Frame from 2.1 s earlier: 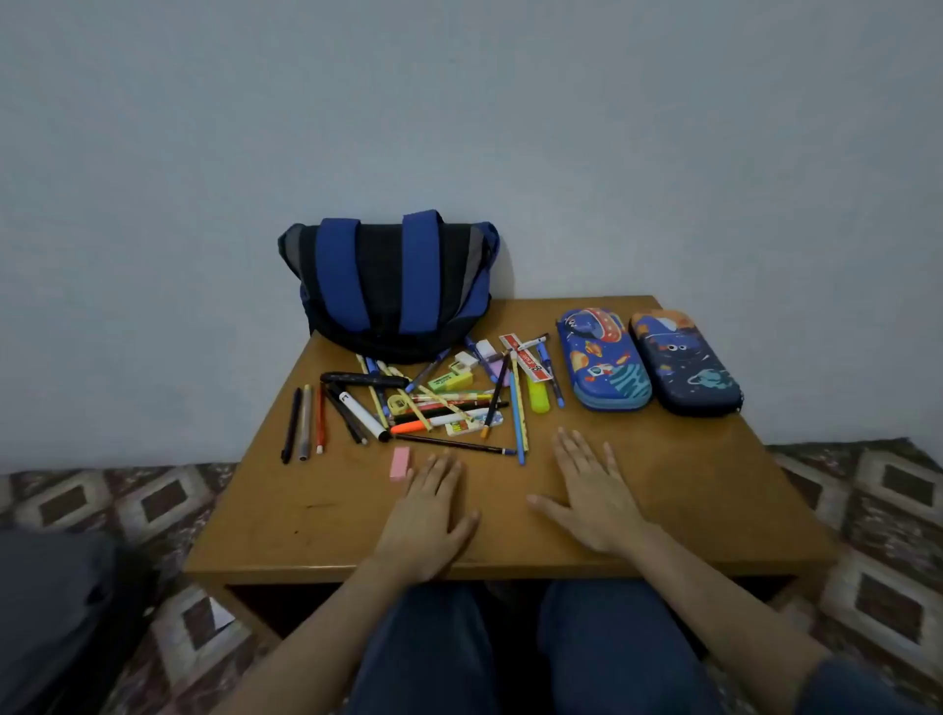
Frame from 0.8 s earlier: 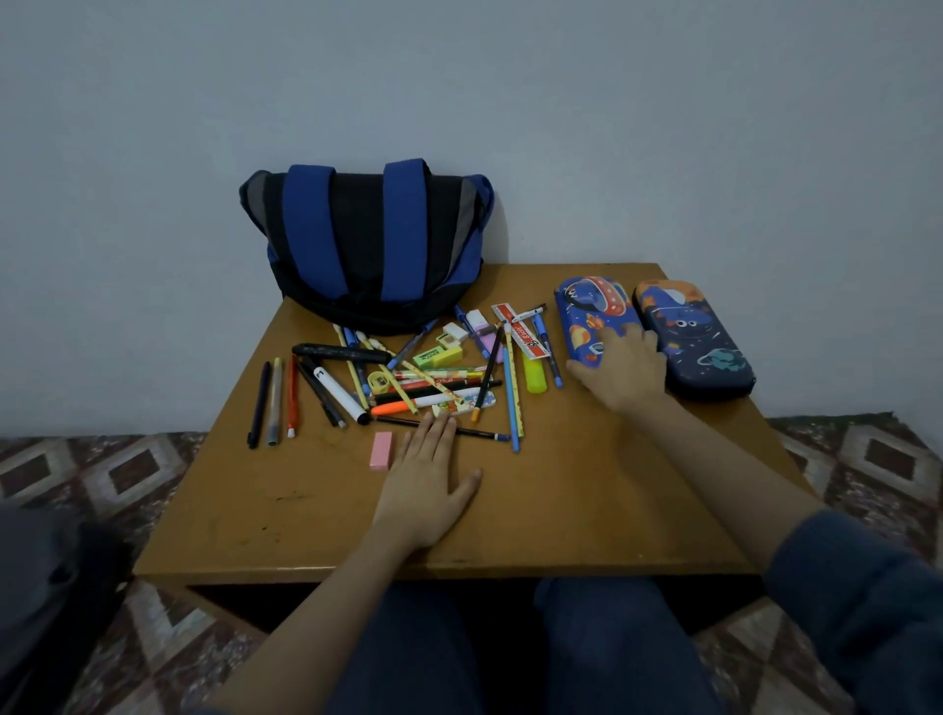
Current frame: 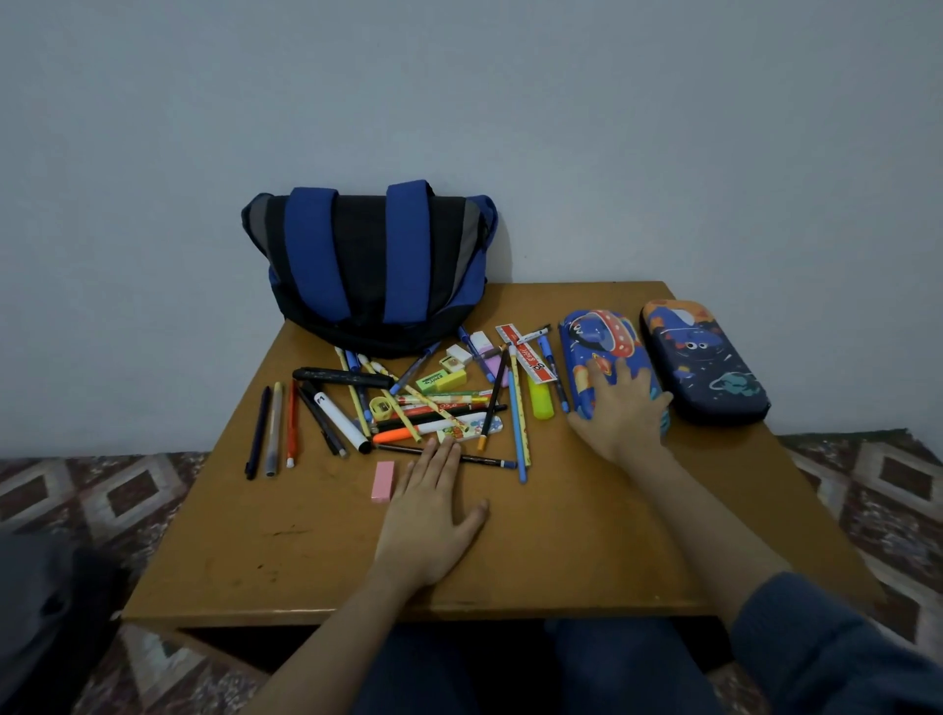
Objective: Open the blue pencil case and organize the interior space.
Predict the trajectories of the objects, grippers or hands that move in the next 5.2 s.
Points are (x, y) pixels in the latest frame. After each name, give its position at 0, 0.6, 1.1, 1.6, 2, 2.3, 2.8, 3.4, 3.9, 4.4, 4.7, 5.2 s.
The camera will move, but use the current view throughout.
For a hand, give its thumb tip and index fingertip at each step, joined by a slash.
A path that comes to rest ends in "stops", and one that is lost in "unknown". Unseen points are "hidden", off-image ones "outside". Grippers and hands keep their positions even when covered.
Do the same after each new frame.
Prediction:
blue space-print pencil case: (611, 369) (616, 433) (621, 415) (561, 427) (559, 377) (581, 373) (593, 400) (615, 467) (602, 404) (591, 418) (598, 440) (577, 486)
left hand: (488, 488)/(456, 423) (487, 489)/(456, 429) (479, 450)/(443, 397) (468, 370)/(476, 399) (501, 385)/(503, 393) (537, 470)/(537, 473) (478, 407)/(478, 404) (471, 360)/(464, 378) (522, 424)/(522, 435) (467, 376)/(463, 385) (505, 390)/(499, 384) (627, 479)/(545, 396)
right hand: (565, 407)/(593, 355) (603, 421)/(659, 415) (614, 410)/(627, 421) (642, 357)/(608, 391) (546, 371)/(548, 376) (562, 368)/(570, 371) (604, 387)/(582, 383) (681, 394)/(605, 407) (618, 383)/(608, 406) (626, 395)/(599, 387) (633, 409)/(608, 401) (609, 421)/(584, 439)

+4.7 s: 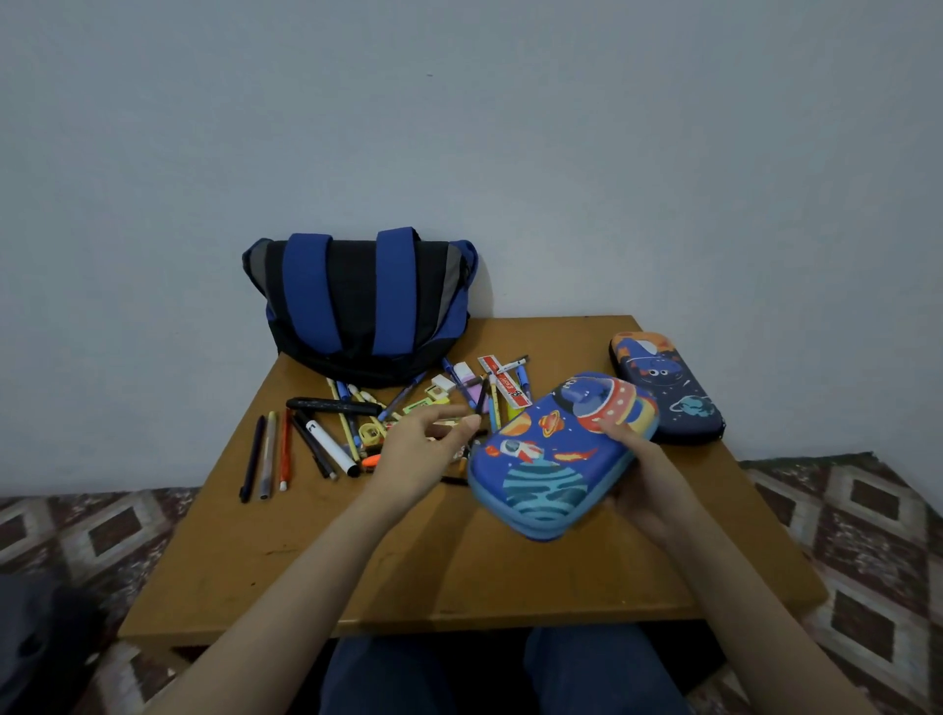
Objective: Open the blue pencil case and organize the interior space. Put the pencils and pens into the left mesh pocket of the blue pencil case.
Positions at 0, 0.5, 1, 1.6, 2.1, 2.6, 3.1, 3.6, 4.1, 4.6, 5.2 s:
blue space-print pencil case: (561, 454) (544, 497) (594, 536) (612, 572) (646, 549) (592, 527) stops
left hand: (480, 412)/(476, 407) (587, 488)/(518, 418) (531, 494)/(499, 432) (509, 524)/(482, 458) (544, 506)/(519, 448) (502, 492)/(481, 437) (495, 494)/(472, 454) stops
right hand: (592, 427)/(574, 421) (569, 437)/(553, 457) (658, 496)/(631, 490) (674, 499)/(652, 455) (719, 485)/(705, 443) (660, 476)/(662, 445) (518, 561)/(512, 489) (520, 607)/(512, 502) (510, 539)/(514, 507) (518, 552)/(533, 529) (516, 477)/(528, 462)

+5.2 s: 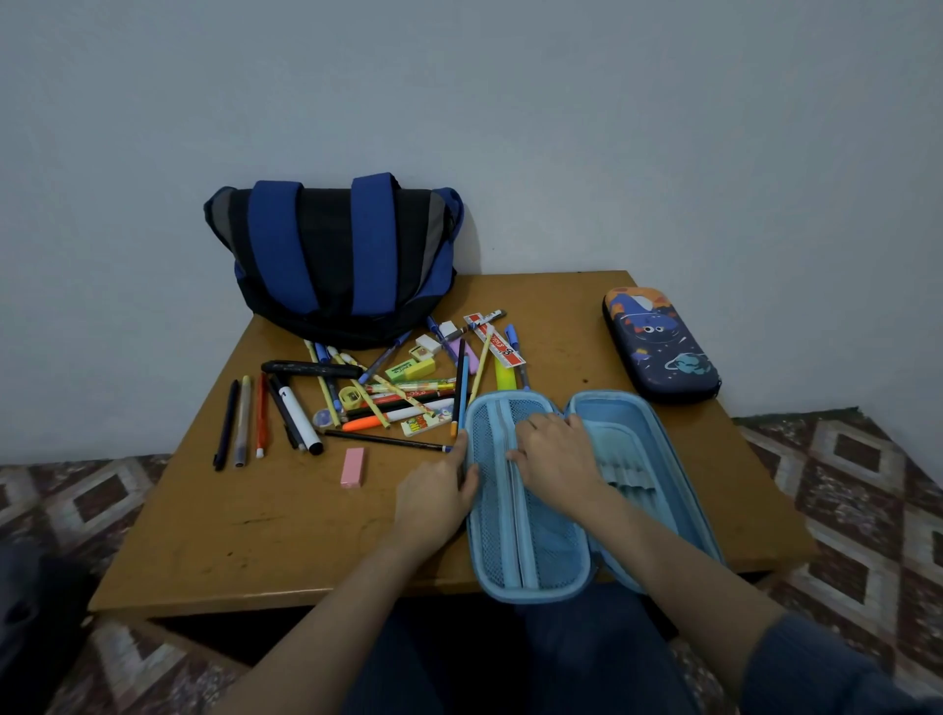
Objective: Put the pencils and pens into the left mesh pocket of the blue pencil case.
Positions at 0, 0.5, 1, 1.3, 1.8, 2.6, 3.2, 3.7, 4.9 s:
yellow patterned pencil: (395, 389) (395, 389) (395, 389) (400, 393) (408, 399) (433, 412) (469, 435) (518, 473) (557, 498)
left hand: (476, 456)/(463, 418) (475, 456)/(464, 416) (482, 456)/(468, 417) (409, 393)/(406, 396) (398, 370)/(384, 389) (442, 400)/(448, 416) (473, 429)/(473, 433) (518, 469)/(511, 456) (536, 473)/(522, 459)
right hand: (504, 439)/(517, 424) (503, 402)/(517, 413) (494, 420)/(524, 434) (513, 451)/(540, 470) (510, 451)/(536, 467) (500, 471)/(525, 479) (501, 477)/(536, 473) (534, 454)/(541, 467) (552, 441)/(549, 403)

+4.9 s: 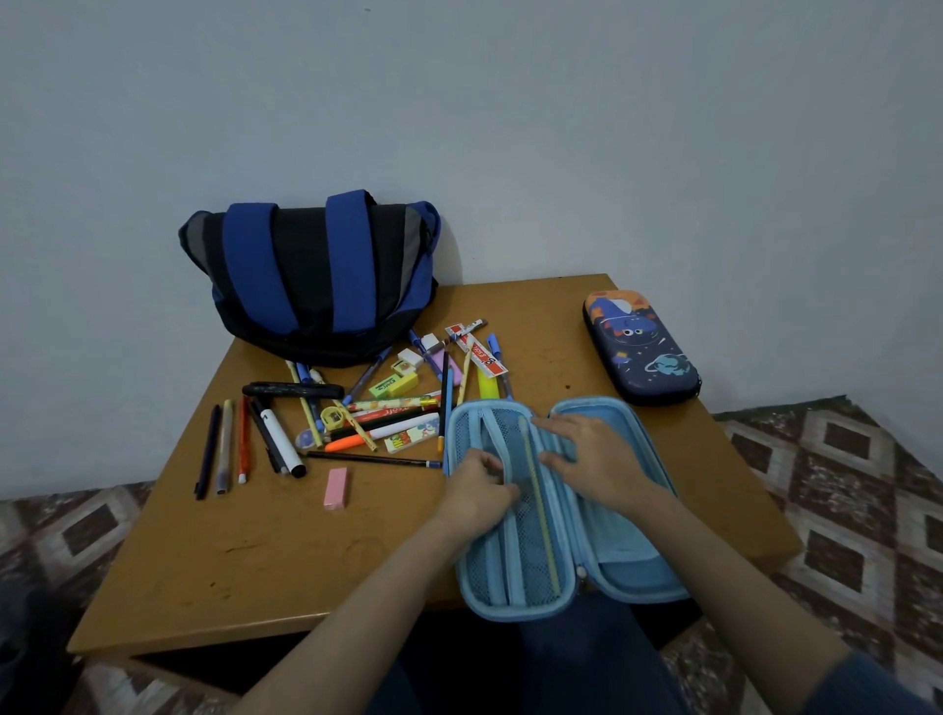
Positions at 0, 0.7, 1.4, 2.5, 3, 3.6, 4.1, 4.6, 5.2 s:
yellow patterned pencil: (464, 377) (464, 378) (456, 346) (508, 507) (529, 515) stops
yellow patterned pencil: (346, 413) (346, 413) (346, 413) (346, 413) (346, 413) (346, 413) (344, 411) (348, 422) (408, 443)
left hand: (519, 484)/(505, 470) (466, 380)/(453, 396) (461, 342)/(456, 351) (503, 485)/(500, 503) (521, 496)/(509, 499) (435, 426)/(441, 427) (367, 404)/(339, 424) (369, 425)/(360, 437) (417, 469)/(414, 432)

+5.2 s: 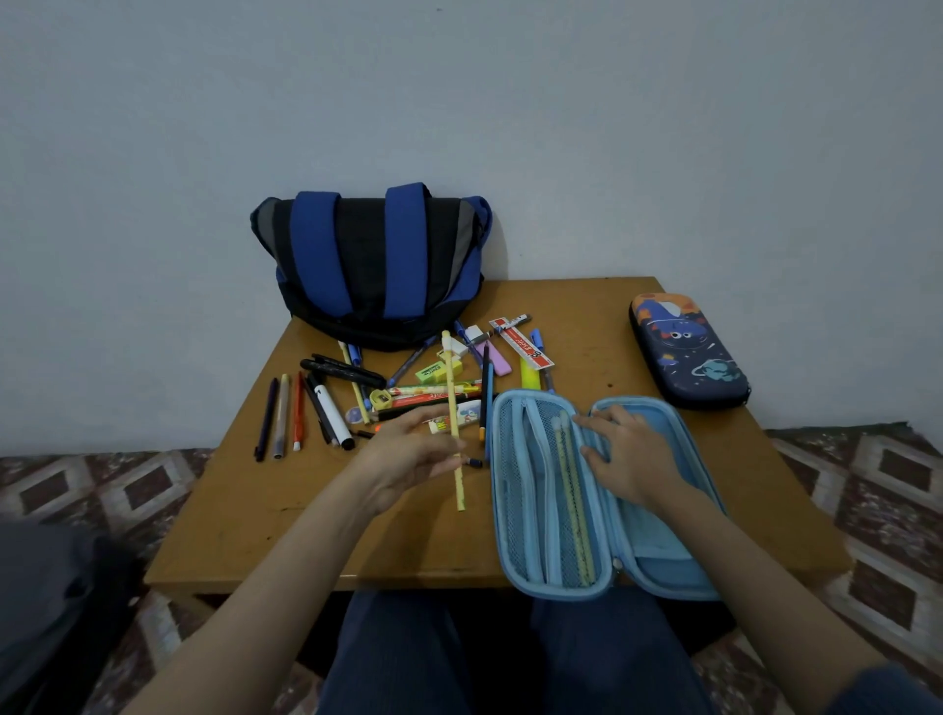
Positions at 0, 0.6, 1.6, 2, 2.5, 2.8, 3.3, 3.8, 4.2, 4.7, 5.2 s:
yellow patterned pencil: (454, 423) (498, 426) (550, 497) (565, 502) stops
black pencil with blue end: (419, 443) (419, 443) (419, 443) (419, 443) (419, 443) (419, 443) (419, 449) (416, 452) (416, 452) (422, 395) (503, 431)
left hand: (462, 448)/(460, 414) (500, 422)/(499, 414) (562, 471)/(548, 475) (547, 465)/(543, 469) (506, 423)/(510, 415) (387, 408)/(374, 426) (386, 424)/(362, 436) (383, 425)/(374, 431) (393, 426)/(380, 432) (393, 365)/(399, 385) (494, 413)/(503, 431)

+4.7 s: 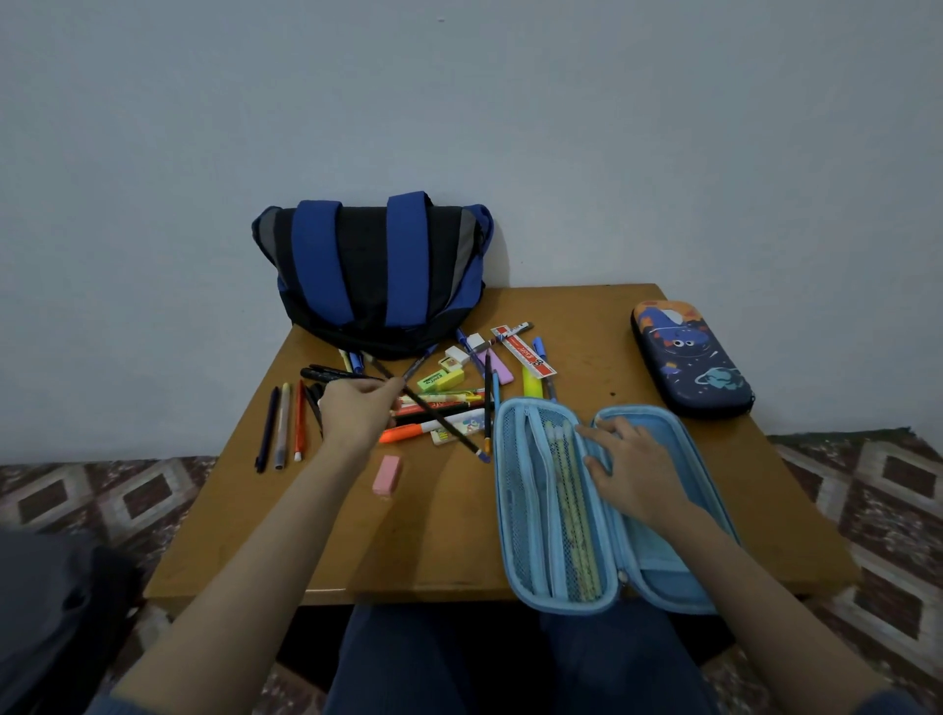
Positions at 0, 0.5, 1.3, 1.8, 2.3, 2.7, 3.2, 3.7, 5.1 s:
black pencil with blue end: (424, 405) (506, 442) (562, 511) (581, 515) stops
yellow pencil: (352, 380) (352, 380) (352, 380) (352, 380) (352, 380) (352, 380) (352, 380) (365, 388) (514, 431)
left hand: (395, 375)/(401, 395) (497, 423)/(506, 441) (562, 450)/(541, 487) (563, 479)/(554, 486) (512, 438)/(510, 431) (336, 397)/(337, 409) (358, 386)/(338, 396) (382, 390)/(364, 399) (522, 443)/(519, 457)

